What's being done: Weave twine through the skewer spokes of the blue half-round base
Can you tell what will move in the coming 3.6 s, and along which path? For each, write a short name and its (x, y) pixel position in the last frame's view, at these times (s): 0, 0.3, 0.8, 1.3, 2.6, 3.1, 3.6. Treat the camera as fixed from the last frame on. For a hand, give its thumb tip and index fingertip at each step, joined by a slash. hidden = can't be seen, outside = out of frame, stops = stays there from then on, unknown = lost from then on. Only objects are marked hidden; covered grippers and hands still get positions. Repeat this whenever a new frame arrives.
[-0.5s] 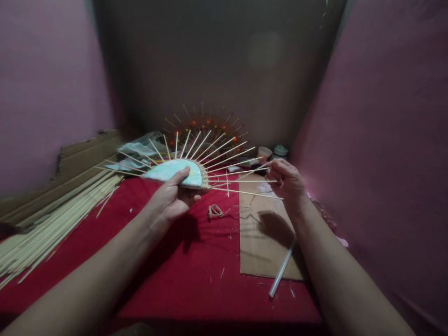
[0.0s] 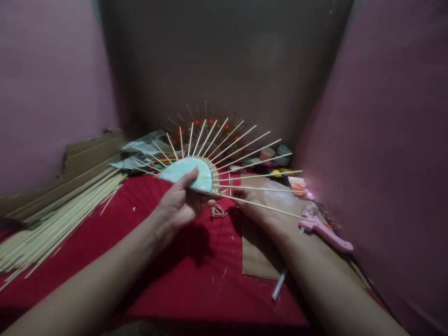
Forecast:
blue half-round base with skewer spokes: (189, 173) (192, 175) (192, 174) (196, 177) (200, 179) (194, 177) (189, 176)
left hand: (200, 172)/(205, 171) (202, 176)/(208, 174) (203, 174)/(209, 169) (208, 177)/(215, 173) (212, 180)/(222, 179) (208, 178)/(211, 177) (204, 177)/(207, 173)

